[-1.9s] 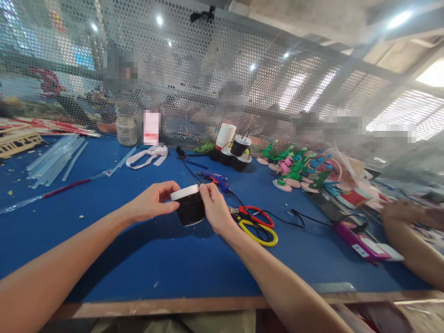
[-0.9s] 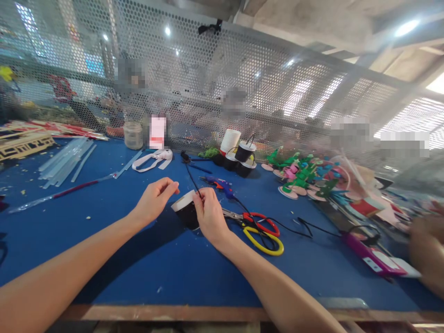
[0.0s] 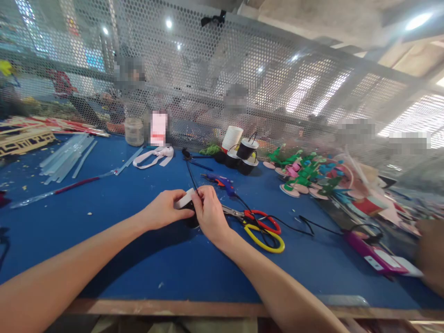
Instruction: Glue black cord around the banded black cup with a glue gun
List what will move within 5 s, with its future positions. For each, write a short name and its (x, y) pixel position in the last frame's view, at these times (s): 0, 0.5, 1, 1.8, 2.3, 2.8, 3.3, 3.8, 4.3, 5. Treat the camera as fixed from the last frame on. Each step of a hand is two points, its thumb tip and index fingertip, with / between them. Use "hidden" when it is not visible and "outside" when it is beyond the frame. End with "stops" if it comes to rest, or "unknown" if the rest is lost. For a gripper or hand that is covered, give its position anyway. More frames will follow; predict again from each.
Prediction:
black cup with white band: (188, 207) (191, 207) (190, 208) (195, 212) (196, 212) (197, 206) (196, 211) (193, 206) stops
blue glue gun: (224, 183) (224, 183) (224, 183) (224, 183) (224, 183) (231, 182) (240, 180) (227, 205) (221, 211) (221, 211)
black cord: (191, 177) (194, 177) (192, 179) (191, 175) (165, 172) (175, 174) stops
left hand: (194, 212)/(189, 208) (193, 213)/(188, 211) (194, 209)/(191, 210) (191, 211)/(189, 212) (191, 213)/(189, 212) (191, 208)/(189, 210) (186, 211)/(184, 214) (184, 206)/(184, 208) stops
right hand: (195, 194)/(196, 198) (200, 191)/(199, 194) (196, 196)/(196, 198) (189, 174)/(189, 177) (183, 151)/(183, 156) unknown

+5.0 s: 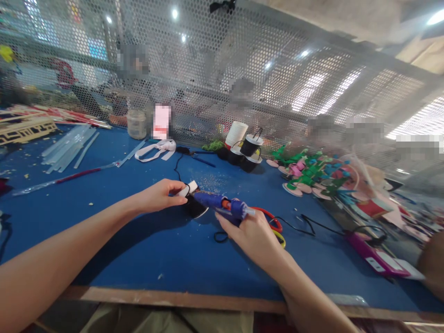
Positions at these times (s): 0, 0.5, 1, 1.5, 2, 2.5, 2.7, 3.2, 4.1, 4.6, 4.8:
blue glue gun: (223, 205) (230, 201) (231, 201) (232, 199) (221, 209) (231, 196) (231, 195) (233, 196) (226, 205) (232, 198) (232, 193)
right hand: (221, 212)/(220, 215) (222, 211)/(228, 223) (223, 211)/(229, 225) (223, 209)/(230, 222) (218, 216)/(221, 224) (224, 205)/(229, 217) (224, 204)/(229, 216) (224, 206)/(231, 220) (220, 214)/(224, 225) (224, 207)/(232, 224) (225, 203)/(231, 216)

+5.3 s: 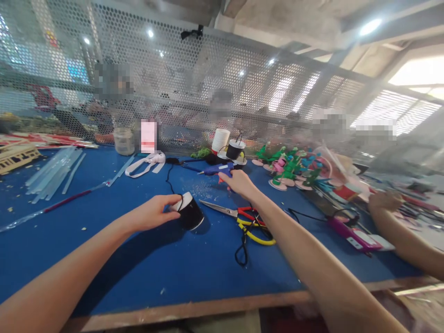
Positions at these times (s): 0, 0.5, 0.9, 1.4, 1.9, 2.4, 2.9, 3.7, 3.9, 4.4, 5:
black cup with white band: (189, 212) (190, 212) (191, 214) (193, 220) (193, 219) (195, 219) (198, 219) (204, 210) (202, 212) (204, 210) (206, 208)
blue glue gun: (221, 171) (218, 177) (207, 177) (212, 181) stops
black cord: (169, 182) (169, 181) (168, 183) (170, 184) (186, 180) (189, 183) (193, 179) (193, 176) (194, 176) stops
left hand: (180, 214)/(183, 213) (182, 216)/(187, 212) (183, 218)/(188, 213) (183, 221)/(188, 216) (186, 220)/(195, 210) (188, 219)/(196, 209) (188, 219)/(196, 210) (176, 194)/(180, 192) (180, 193)/(176, 206) (193, 211)/(187, 222) (145, 168)/(140, 180)
right hand: (218, 175)/(225, 181) (213, 174)/(218, 185) (198, 176)/(204, 184) (177, 196)/(185, 207) (196, 193)/(195, 194) (205, 196)/(204, 198) (206, 194)/(205, 200) (215, 188)/(213, 195) (214, 190)/(212, 197) (216, 189)/(213, 196) (219, 188)/(216, 194)

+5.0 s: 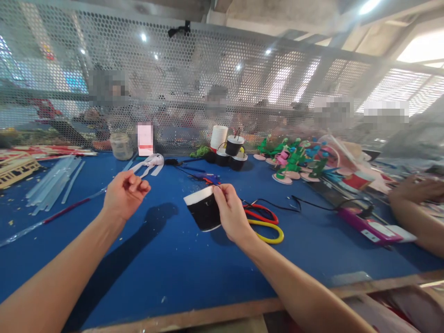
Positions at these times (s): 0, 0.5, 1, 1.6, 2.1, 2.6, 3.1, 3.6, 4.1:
black cup with white band: (204, 209) (195, 221) (193, 222) (195, 217) (195, 219) (190, 216) (182, 208) stops
blue glue gun: (210, 179) (210, 179) (210, 179) (210, 179) (209, 180) (231, 163) (217, 198) (212, 203) (210, 205)
black cord: (191, 174) (186, 186) (183, 186) (178, 184) (178, 183) (174, 183) stops
left hand: (138, 172)/(133, 185) (192, 219)/(191, 214) (190, 222)/(188, 225) (188, 217)/(187, 224) (186, 221)/(191, 222) (182, 217)/(185, 218) (176, 208)/(171, 214) (177, 207)/(174, 213) (177, 208)/(179, 212)
right hand: (216, 187)/(214, 193) (198, 206)/(199, 209) (196, 207)/(198, 212) (210, 181)/(209, 180) (211, 179)/(213, 180) (222, 175)/(222, 177) (209, 211)/(213, 219) (207, 214)/(214, 225) (207, 215)/(214, 225)

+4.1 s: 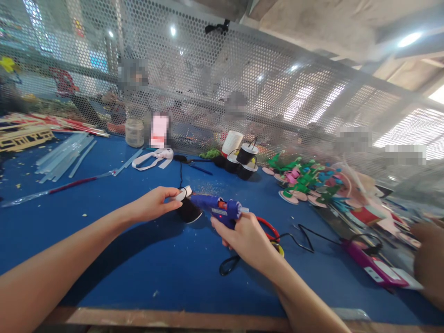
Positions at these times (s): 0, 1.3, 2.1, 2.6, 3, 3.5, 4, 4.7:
blue glue gun: (219, 207) (225, 205) (224, 206) (225, 205) (227, 201) (226, 199) (226, 199) (218, 212)

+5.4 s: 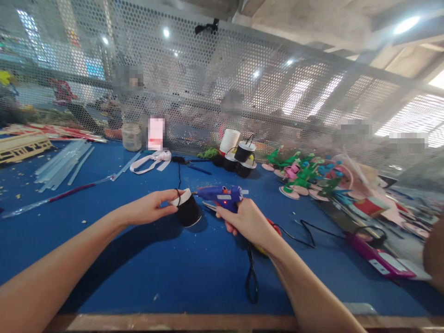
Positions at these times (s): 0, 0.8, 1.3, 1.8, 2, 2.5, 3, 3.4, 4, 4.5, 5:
black cup with white band: (187, 208) (188, 209) (189, 214) (196, 222) (199, 225) (198, 226) (193, 227) (192, 228) (196, 213) (193, 214) (189, 207)
blue glue gun: (221, 197) (215, 182) (216, 182) (218, 182) (218, 182) (218, 182) (218, 182) (218, 182) (218, 182) (219, 181) (227, 189)
black cord: (180, 178) (176, 181) (185, 176) (196, 181) (197, 181) (196, 183) (190, 188) (189, 189) (179, 184) stops
left hand: (178, 208)/(183, 208) (179, 214)/(185, 216) (180, 212)/(188, 209) (186, 216)/(195, 218) (188, 220)/(200, 217) (186, 219)/(196, 216) (193, 225)/(196, 215) (193, 224)/(195, 221) (190, 213)/(186, 216) (186, 213)/(183, 215) (183, 204)/(178, 210)
right hand: (217, 208)/(220, 218) (210, 179)/(213, 186) (189, 188)/(190, 196) (207, 198)/(208, 199) (208, 198)/(208, 200) (210, 203)/(213, 206) (202, 212)/(205, 217) (202, 214)/(206, 219) (230, 178)/(227, 182) (223, 190)/(220, 186) (218, 202)/(216, 207)

